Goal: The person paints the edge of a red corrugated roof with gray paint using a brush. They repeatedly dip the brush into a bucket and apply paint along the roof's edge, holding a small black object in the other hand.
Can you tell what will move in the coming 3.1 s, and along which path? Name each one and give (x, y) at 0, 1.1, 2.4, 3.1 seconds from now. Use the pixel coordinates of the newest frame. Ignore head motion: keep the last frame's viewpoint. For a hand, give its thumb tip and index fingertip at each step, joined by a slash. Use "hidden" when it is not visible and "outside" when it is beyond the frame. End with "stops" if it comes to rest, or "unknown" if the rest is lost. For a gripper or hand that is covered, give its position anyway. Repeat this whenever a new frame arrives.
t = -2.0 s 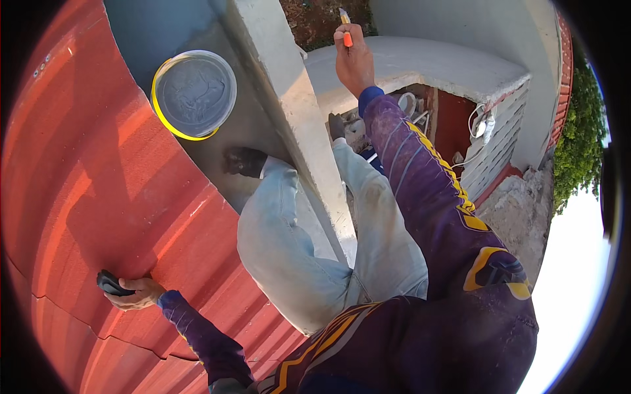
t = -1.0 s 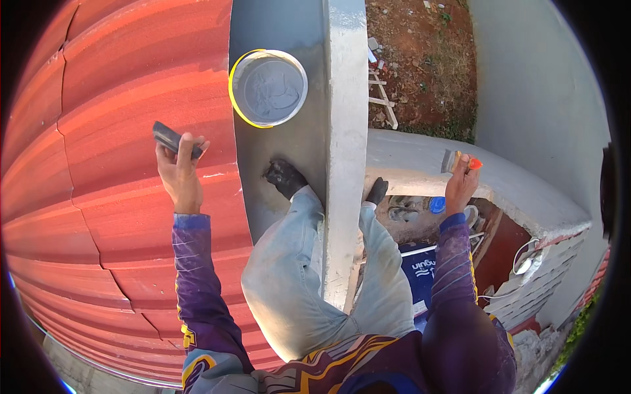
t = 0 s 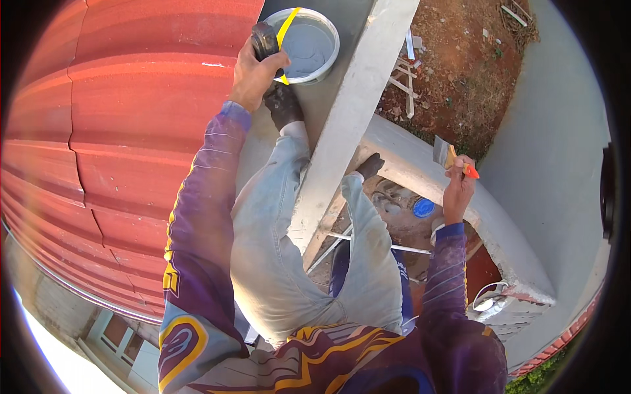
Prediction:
paintbrush with orange-tipped wooden handle: (454, 159) (461, 149) (422, 170) (412, 148)
paint bucket with yellow handle: (301, 47) (260, 83) (263, 143) (258, 161)
small black handheld device: (266, 45) (180, 139) (232, 153) (251, 211)
left hand: (287, 57)/(279, 42) (197, 136)/(184, 121) (257, 171)/(243, 159) (257, 219)/(255, 199)
right hand: (459, 159)/(455, 158) (467, 150)/(466, 150) (429, 176)/(427, 174) (430, 154)/(424, 151)

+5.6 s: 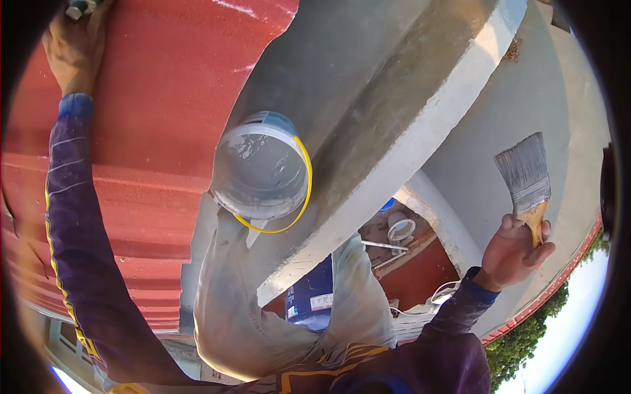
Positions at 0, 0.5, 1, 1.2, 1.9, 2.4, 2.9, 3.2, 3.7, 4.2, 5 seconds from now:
paintbrush with orange-tipped wooden handle: (531, 205) (271, 166) (334, 172) (397, 103) (306, 1) (286, 3) outside outside outside hidden hidden
right hand: (547, 245)/(538, 222) (275, 174)/(275, 161) (359, 163)/(349, 153) (423, 95)/(409, 85) (309, 0)/(312, 2) outside outside outside outside (259, 4)/(257, 2) outside

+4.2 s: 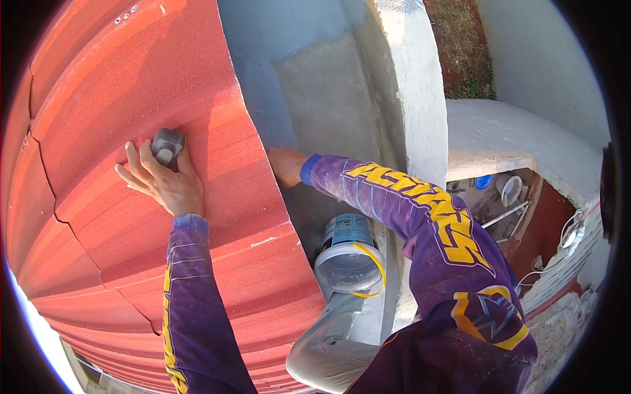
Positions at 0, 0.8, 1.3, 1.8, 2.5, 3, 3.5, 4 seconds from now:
paintbrush with orange-tipped wooden handle: hidden hidden hidden (296, 178) (247, 67) (256, 59) (289, 141) (305, 132)
right hand: (263, 167)/(260, 164) (256, 163)/(256, 163) (271, 164)/(272, 161) (301, 172)/(294, 171) (254, 68)/(254, 66) (259, 60)/(258, 56) (301, 145)/(295, 144) (315, 136)/(308, 136)

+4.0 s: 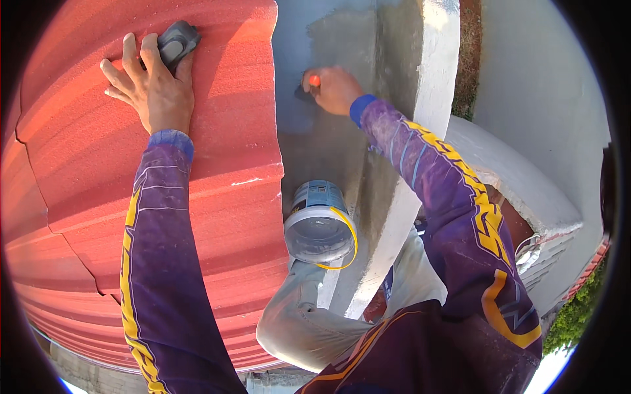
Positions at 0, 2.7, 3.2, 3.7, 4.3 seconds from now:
paintbrush with orange-tipped wooden handle: (309, 87) (366, 224) (321, 121) (309, 85) (309, 105)
right hand: (318, 93)/(310, 91) (381, 225)/(378, 211) (325, 129)/(318, 123) (313, 91)/(305, 86) (318, 109)/(309, 108)

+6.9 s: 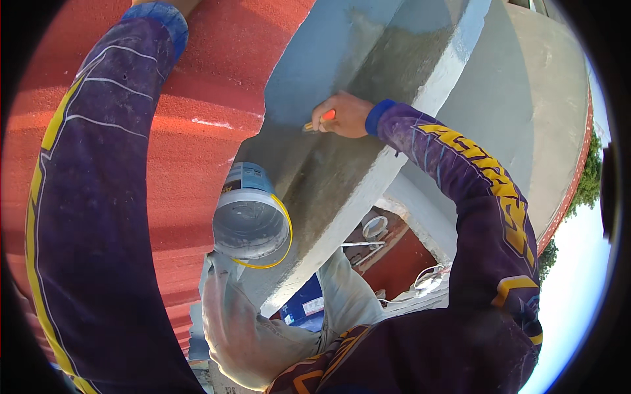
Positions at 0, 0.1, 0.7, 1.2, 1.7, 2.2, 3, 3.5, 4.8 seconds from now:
paintbrush with orange-tipped wooden handle: (315, 123) (339, 33) outside outside hidden hidden hidden (265, 35) (331, 225)
right hand: (327, 123)/(320, 125) (343, 42)/(338, 41) outside outside outside (211, 22)/(208, 26) (198, 76)/(194, 77) (254, 33)/(250, 37) (323, 236)/(334, 226)

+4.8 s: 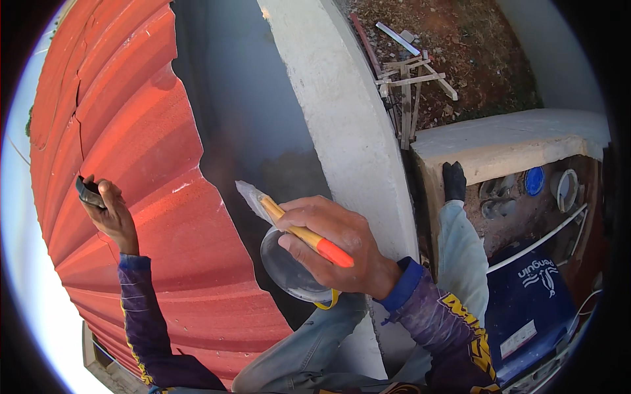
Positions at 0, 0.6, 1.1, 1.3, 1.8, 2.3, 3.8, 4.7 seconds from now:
paintbrush with orange-tipped wooden handle: (286, 221) (294, 198) (313, 179) (323, 174) (289, 254) (271, 226) (276, 27) (283, 1)
small black handheld device: (91, 193) (240, 347) (264, 311) (275, 307) (304, 306) (237, 326) (206, 318) (221, 318)
left hand: (102, 180)/(98, 178) (240, 357)/(249, 334) (273, 312)/(266, 302) (286, 308)/(282, 300) (307, 315)/(311, 298) (245, 323)/(245, 317) (213, 309)/(196, 305) (222, 322)/(206, 315)
right hand: (289, 240)/(289, 220) (309, 203)/(303, 189) (334, 181)/(326, 165) (348, 178)/(335, 161) (296, 263)/(291, 252) (262, 227)/(268, 206) (278, 36)/(280, 28) (287, 13)/(285, 8)

